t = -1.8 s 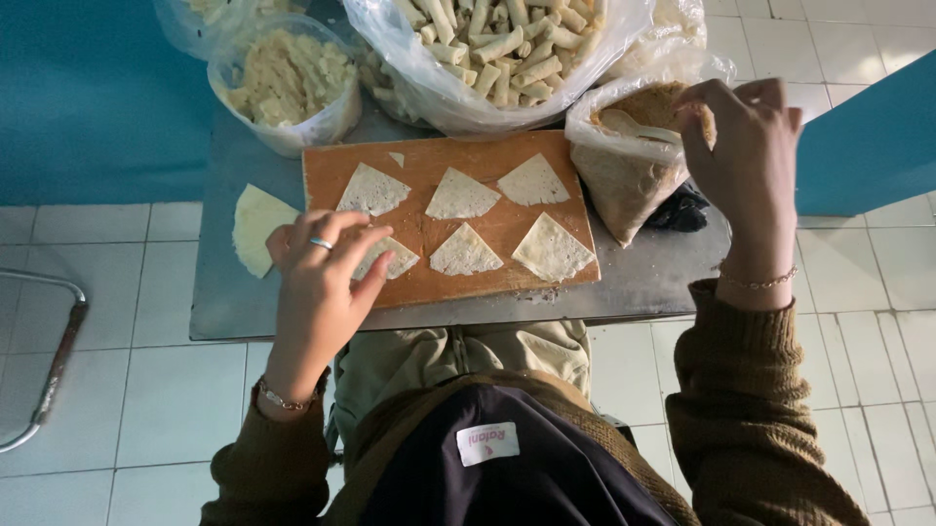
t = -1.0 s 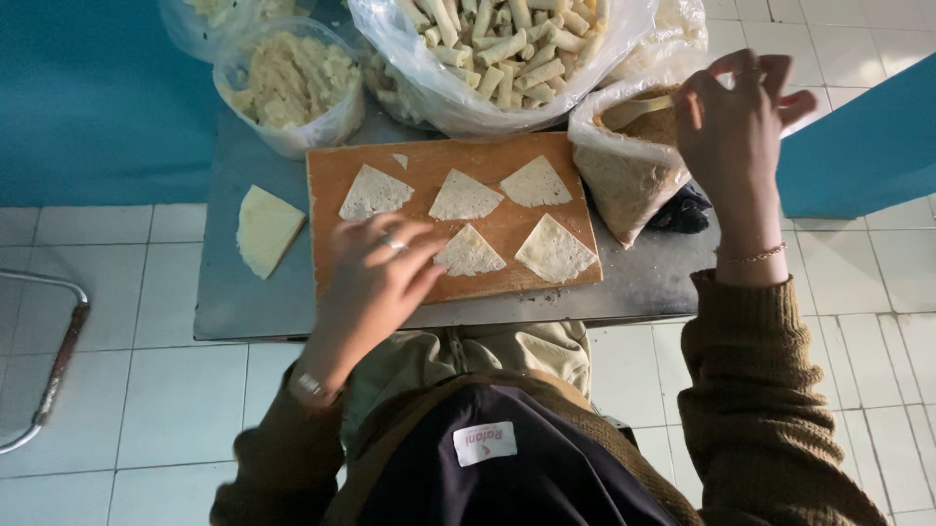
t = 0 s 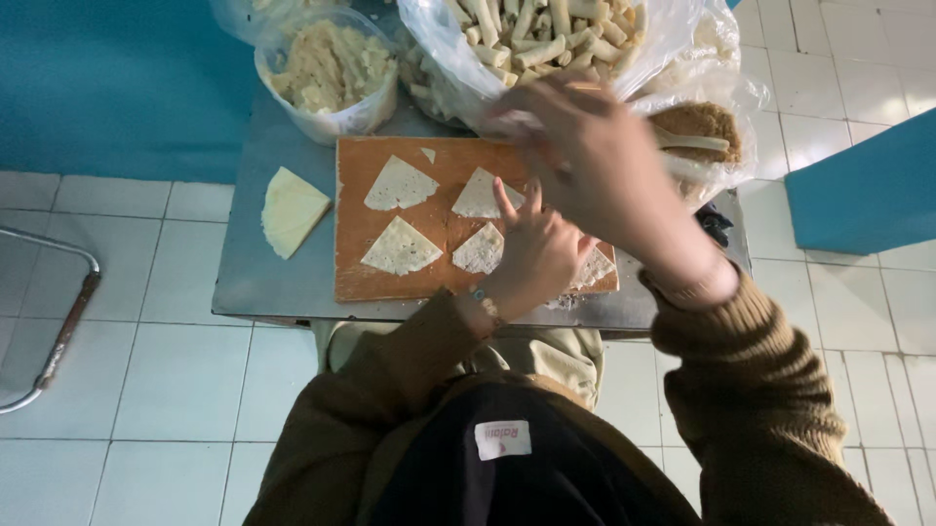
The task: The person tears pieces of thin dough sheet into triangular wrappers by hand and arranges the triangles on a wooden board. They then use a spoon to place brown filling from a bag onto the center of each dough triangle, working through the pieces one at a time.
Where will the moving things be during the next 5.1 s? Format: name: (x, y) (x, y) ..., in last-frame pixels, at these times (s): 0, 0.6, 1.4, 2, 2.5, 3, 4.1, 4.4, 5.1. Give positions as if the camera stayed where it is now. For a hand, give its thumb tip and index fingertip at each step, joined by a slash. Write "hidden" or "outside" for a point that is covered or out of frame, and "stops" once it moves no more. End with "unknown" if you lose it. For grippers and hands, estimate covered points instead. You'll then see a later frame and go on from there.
left hand: (603, 232)/(576, 204) (339, 139)/(248, 35) (374, 121)/outside (400, 233)/(405, 200) (407, 228)/(408, 198) (408, 225)/(412, 197) (419, 217)/(417, 194) (491, 231)/(492, 202) (490, 233)/(493, 213)
right hand: (518, 131)/(504, 117) (263, 84)/(311, 48) (285, 58)/(319, 12) (445, 172)/(420, 138) (447, 201)/(416, 175) (449, 190)/(407, 157) (526, 182)/(517, 153) (530, 197)/(522, 153) (526, 242)/(496, 197)

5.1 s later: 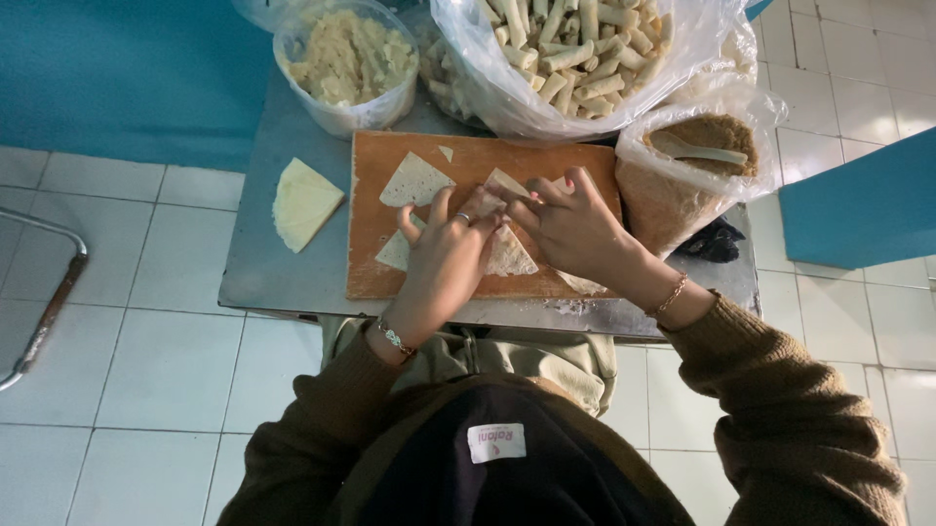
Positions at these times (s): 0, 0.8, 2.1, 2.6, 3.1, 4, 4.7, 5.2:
left hand: (497, 234)/(501, 214) (476, 235)/(485, 207) (485, 288)/(498, 261) (490, 290)/(500, 263) (555, 311)/(576, 274) (554, 301)/(576, 274) (563, 294)/(575, 263) (551, 228)/(566, 216)
right hand: (533, 245)/(505, 199) (556, 234)/(540, 172) (525, 291)/(504, 260) (568, 271)/(546, 238) (615, 294)/(606, 244) (603, 289)/(583, 263) (634, 226)/(628, 208) (588, 217)/(596, 170)

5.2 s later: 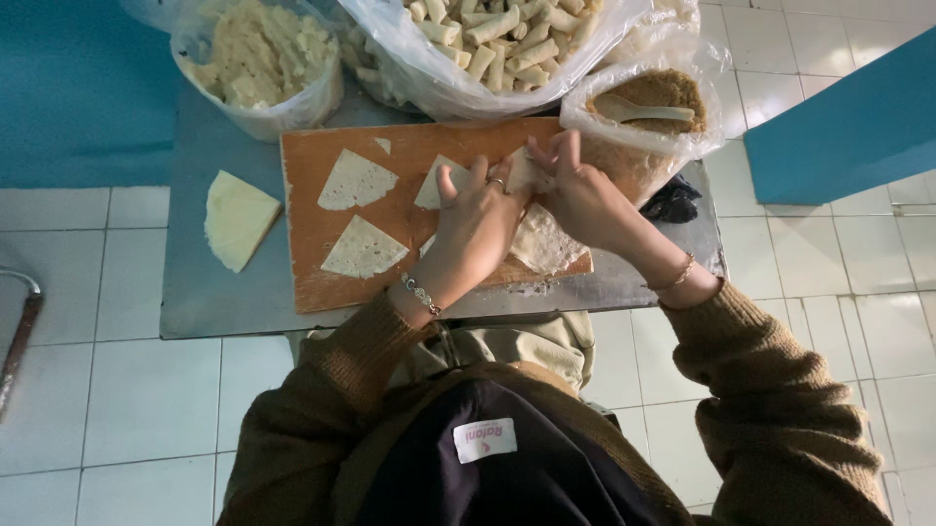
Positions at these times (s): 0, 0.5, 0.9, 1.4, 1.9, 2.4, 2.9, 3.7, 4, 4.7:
left hand: (514, 206)/(528, 192) (524, 200)/(532, 188) (513, 202)/(530, 193) (503, 214)/(520, 194) (375, 288)/(377, 257) (379, 292)/(377, 258) (376, 285)/(378, 248) (395, 282)/(395, 245) (458, 288)/(462, 252) (451, 289)/(456, 256)
right hand: (550, 190)/(552, 140) (536, 197)/(543, 133) (538, 199)/(533, 141) (588, 196)/(553, 149) (452, 235)/(435, 197) (422, 258)/(388, 224) (409, 255)/(356, 218) (518, 234)/(488, 191) (508, 272)/(473, 228) (518, 251)/(494, 228)

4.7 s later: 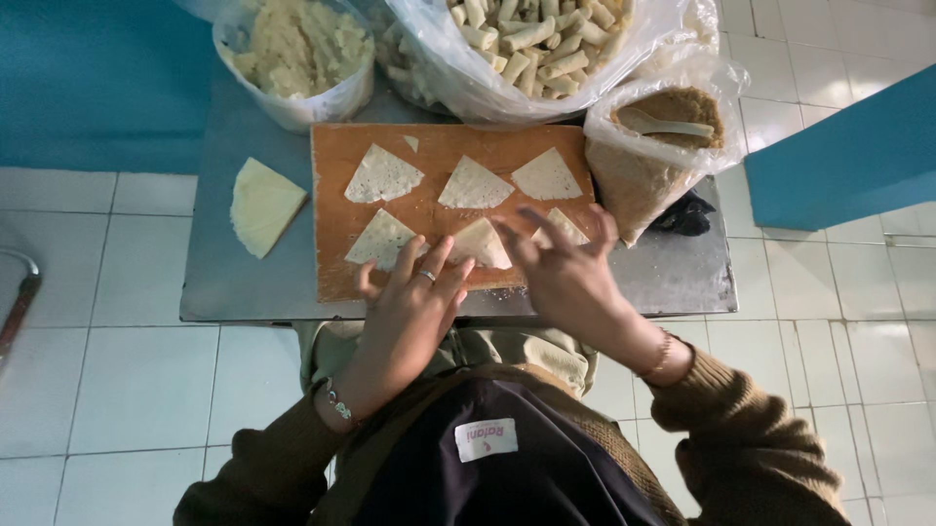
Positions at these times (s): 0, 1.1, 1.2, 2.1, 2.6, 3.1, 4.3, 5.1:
left hand: (461, 289)/(468, 257) (539, 282)/(541, 253) (545, 285)/(556, 256) (551, 293)/(557, 261) (551, 292)/(558, 260) (547, 293)/(557, 260) (532, 301)/(536, 272) (499, 285)/(521, 258)
right hand: (529, 256)/(507, 231) (636, 285)/(629, 244) (625, 301)/(620, 265) (624, 298)/(597, 276) (635, 292)/(603, 255) (636, 297)/(607, 272) (595, 285)/(595, 251) (541, 311)/(530, 270)

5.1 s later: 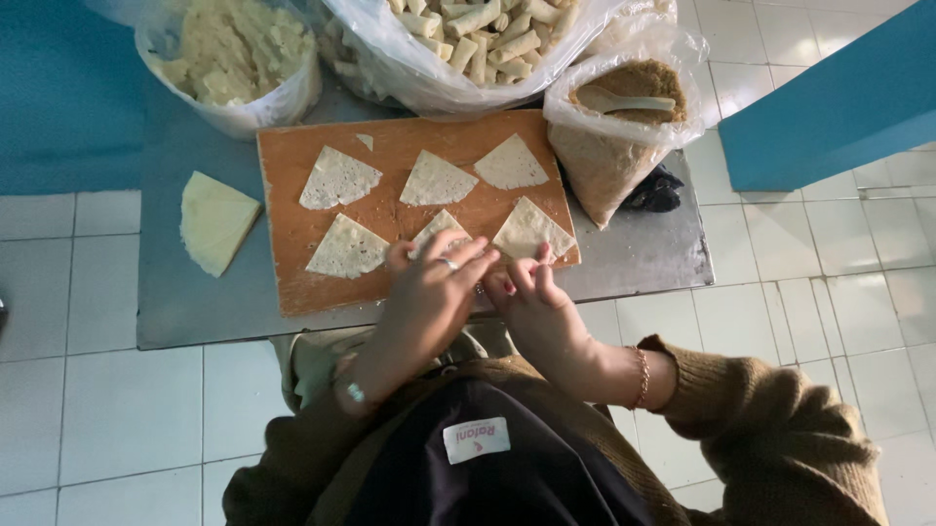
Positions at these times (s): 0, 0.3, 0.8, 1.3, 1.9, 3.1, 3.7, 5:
white plastic spoon: (627, 102) (627, 102) (627, 102) (627, 102) (627, 102) (612, 82) (627, 75) (505, 203)
left hand: (477, 277)/(497, 249) (438, 278)/(457, 227) (434, 274)/(456, 224) (434, 272)/(456, 217) (439, 271)/(455, 222) (429, 252)/(431, 229) (418, 245)/(422, 226) (405, 254)/(414, 229)
right hand: (523, 299)/(508, 259) (513, 295)/(501, 264) (558, 311)/(570, 271) (569, 304)/(572, 265) (662, 284)/(645, 260) (656, 68)/(674, 70) (647, 80)/(664, 83) (553, 188)/(559, 200)

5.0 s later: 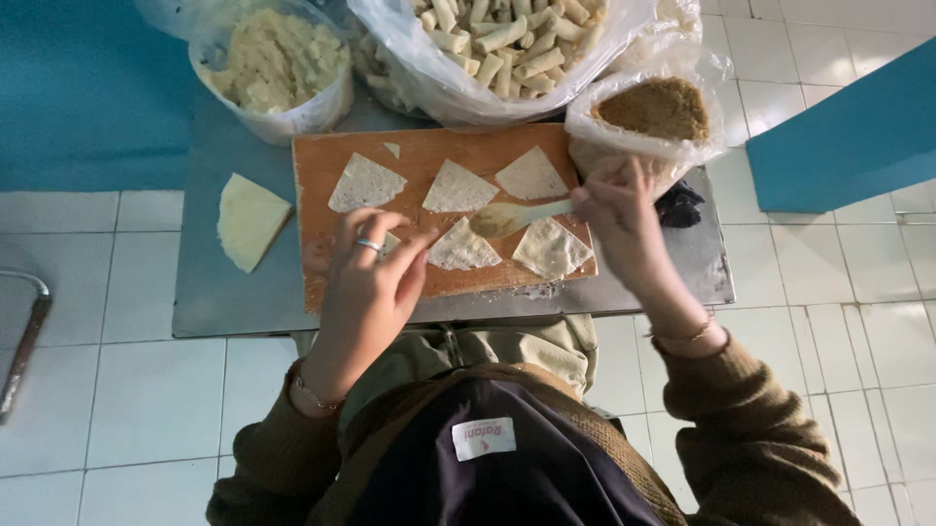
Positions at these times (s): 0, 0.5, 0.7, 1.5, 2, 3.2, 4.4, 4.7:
white plastic spoon: (524, 213) (493, 229) (493, 228) (493, 228) (572, 232) (577, 246) stops
left hand: (424, 259)/(434, 235) (442, 275)/(468, 243) (439, 277)/(469, 245) (434, 276)/(463, 247) (499, 283)/(519, 252) (501, 259)/(505, 262) (513, 276)/(514, 261) (524, 274)/(526, 266)
right hand: (572, 200)/(578, 213) (536, 221)/(549, 229) (537, 220)/(543, 224) (537, 223)/(543, 227) (619, 233)/(623, 246) (618, 255)/(619, 254) stops

